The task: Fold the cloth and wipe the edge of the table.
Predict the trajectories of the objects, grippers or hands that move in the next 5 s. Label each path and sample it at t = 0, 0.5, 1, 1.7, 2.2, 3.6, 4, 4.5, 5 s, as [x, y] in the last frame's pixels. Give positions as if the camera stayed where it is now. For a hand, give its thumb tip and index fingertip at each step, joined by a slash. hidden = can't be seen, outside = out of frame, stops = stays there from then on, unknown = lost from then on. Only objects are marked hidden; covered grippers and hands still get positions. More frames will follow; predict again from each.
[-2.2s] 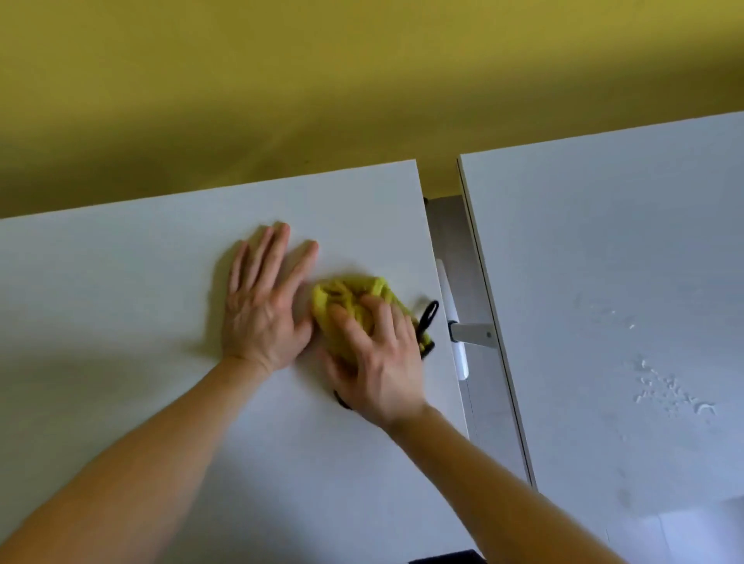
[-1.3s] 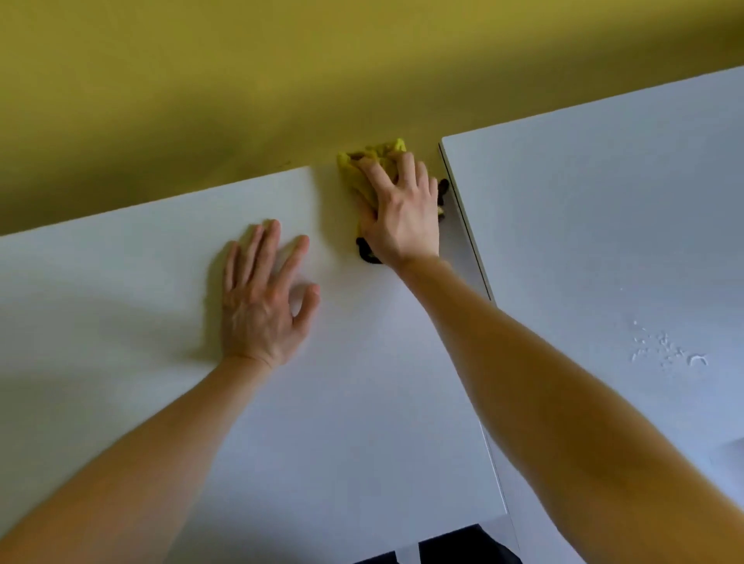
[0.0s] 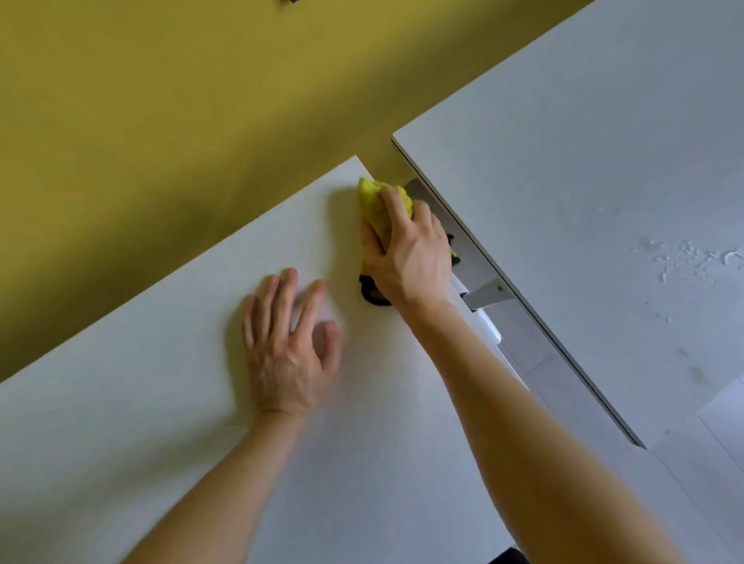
yellow cloth with black trim: [393, 230] [358, 185] [360, 189] [374, 211] [486, 373] [509, 505] outside [473, 557] outside
left hand: [322, 314]/[311, 278] [323, 314]/[311, 277] [323, 313]/[311, 276] [325, 312]/[313, 277] [322, 321]/[308, 286] [358, 561]/[353, 411] outside/[370, 489] [343, 560]/[362, 492] [340, 556]/[360, 493]
right hand: [373, 220]/[388, 193] [326, 174]/[349, 141] [339, 171]/[360, 147] [359, 202]/[372, 171] [462, 353]/[482, 321] [482, 524]/[488, 484] outside/[478, 549] [472, 548]/[530, 539] outside

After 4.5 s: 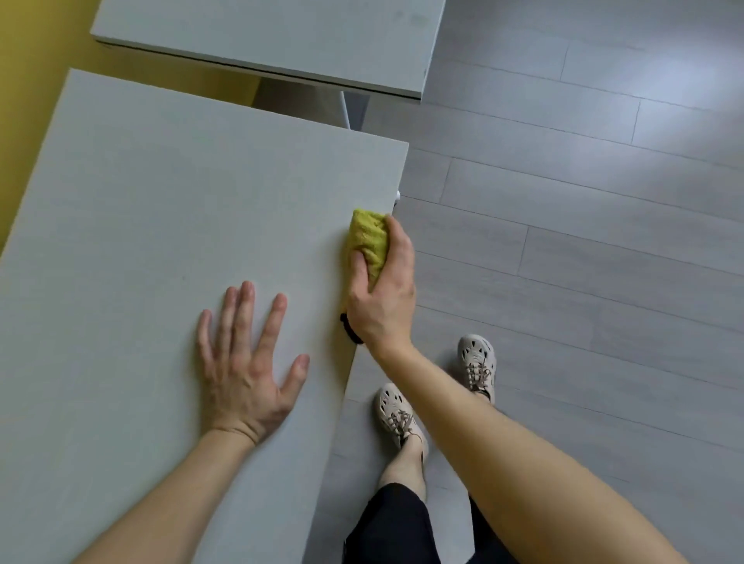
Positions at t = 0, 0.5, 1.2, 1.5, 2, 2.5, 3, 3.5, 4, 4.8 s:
yellow cloth with black trim: [367, 258] [356, 318] [372, 250] [358, 300] [382, 210] [374, 243] [350, 331] [328, 410] [336, 382] outside
left hand: [300, 350]/[273, 294] [296, 349]/[273, 296] [288, 339]/[273, 288] [290, 340]/[274, 289] [289, 333]/[274, 284] [290, 330]/[277, 283] [277, 332]/[282, 310] [226, 516]/[222, 464] [229, 521]/[221, 471] [230, 521]/[219, 473]
right hand: [359, 251]/[391, 212] [341, 317]/[376, 276] [357, 246]/[394, 211] [342, 309]/[383, 270] [365, 210]/[403, 179] [356, 242]/[392, 206] [333, 334]/[368, 294] [310, 415]/[348, 375] [316, 392]/[354, 346] outside/[295, 528]

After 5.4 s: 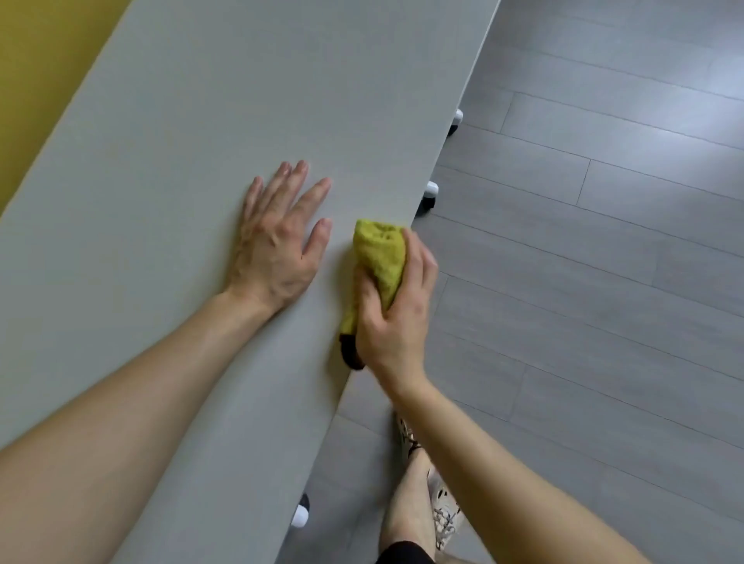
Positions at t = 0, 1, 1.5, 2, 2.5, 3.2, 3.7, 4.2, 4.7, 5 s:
yellow cloth with black trim: [375, 276] [307, 437] [272, 516] outside outside [257, 554] outside outside outside outside
left hand: [326, 215]/[321, 176] [236, 448]/[229, 395] [236, 438]/[230, 384] [240, 437]/[235, 381] [216, 446]/[226, 406] outside outside outside outside outside
right hand: [360, 270]/[399, 221] [297, 444]/[335, 385] [258, 519]/[299, 458] outside/[281, 515] outside/[249, 563] outside/[286, 520] outside outside outside outside

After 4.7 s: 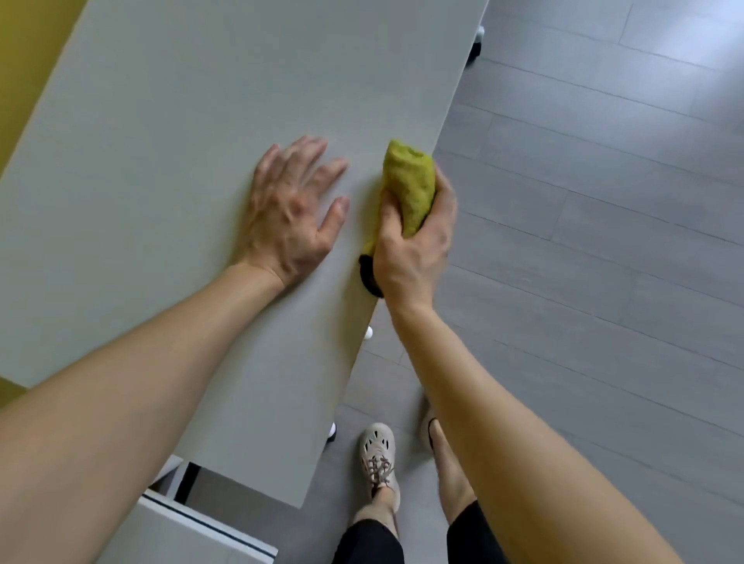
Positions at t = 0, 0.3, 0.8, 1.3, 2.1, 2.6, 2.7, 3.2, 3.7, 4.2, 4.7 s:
yellow cloth with black trim: [405, 200] [389, 236] [352, 336] [334, 382] outside [205, 554] [180, 477] [40, 441] outside outside [11, 368]
left hand: [343, 195]/[337, 157] [321, 258]/[319, 224] [288, 312]/[294, 268] [288, 308]/[294, 263] [292, 359]/[319, 334] [142, 522]/[105, 503] [90, 484]/[34, 519] outside outside outside [39, 359]/outside
right hand: [386, 203]/[426, 168] [371, 236]/[409, 196] [333, 334]/[368, 294] [314, 385]/[352, 342] outside/[362, 495] [289, 563]/[204, 464] [274, 478]/[196, 369] [103, 344]/[133, 294] outside outside [67, 298]/[25, 290]

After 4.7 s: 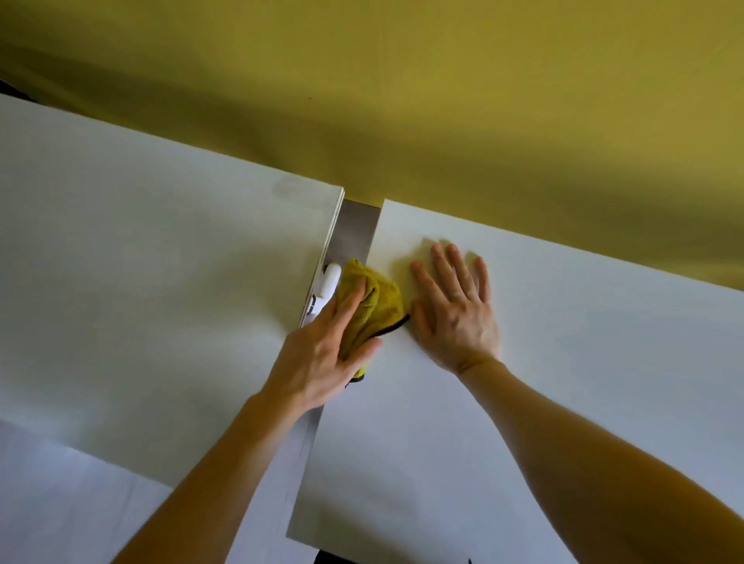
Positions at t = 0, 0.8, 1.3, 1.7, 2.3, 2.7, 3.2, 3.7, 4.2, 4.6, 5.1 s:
yellow cloth with black trim: [367, 312] [394, 227] [386, 263] [399, 231] [383, 277] [386, 271] [373, 319] [347, 399] [336, 436] [380, 300] [405, 237]
left hand: [377, 337]/[362, 278] [391, 232]/[378, 198] [387, 271]/[371, 234] [398, 236]/[386, 202] [383, 285]/[369, 249] [385, 278]/[370, 241] [376, 325]/[358, 283] [352, 411]/[334, 363] [342, 447]/[322, 397] [384, 310]/[359, 265] [407, 252]/[380, 199]
right hand: [420, 299]/[423, 261] [422, 296]/[431, 255] [420, 296]/[433, 255] [421, 296]/[436, 255] [418, 298]/[433, 255] [420, 295]/[435, 255] [408, 328]/[422, 298] [409, 375]/[426, 337] [412, 375]/[428, 338] [424, 359]/[429, 334] [483, 312]/[487, 286]

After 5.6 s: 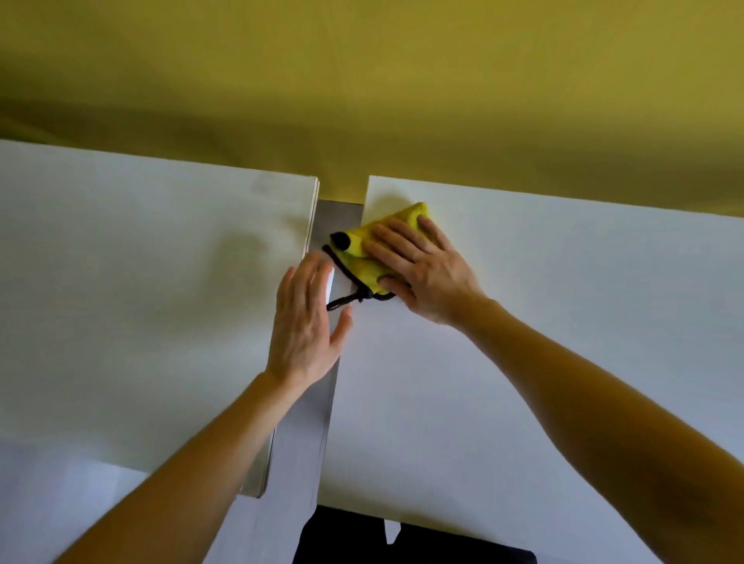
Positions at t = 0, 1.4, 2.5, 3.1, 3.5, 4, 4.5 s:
yellow cloth with black trim: [384, 249] [518, 190] [506, 187] [557, 199] [564, 201] [689, 213] [578, 198]
left hand: [346, 304]/[322, 262] [403, 290]/[394, 254] [410, 287]/[407, 244] [501, 289]/[487, 253] [503, 293]/[493, 256] stops
right hand: [382, 277]/[369, 238] [501, 174]/[525, 191] [489, 189]/[505, 168] [549, 203]/[553, 183] [543, 194]/[549, 191] [678, 207]/[684, 204] [562, 204]/[576, 189]

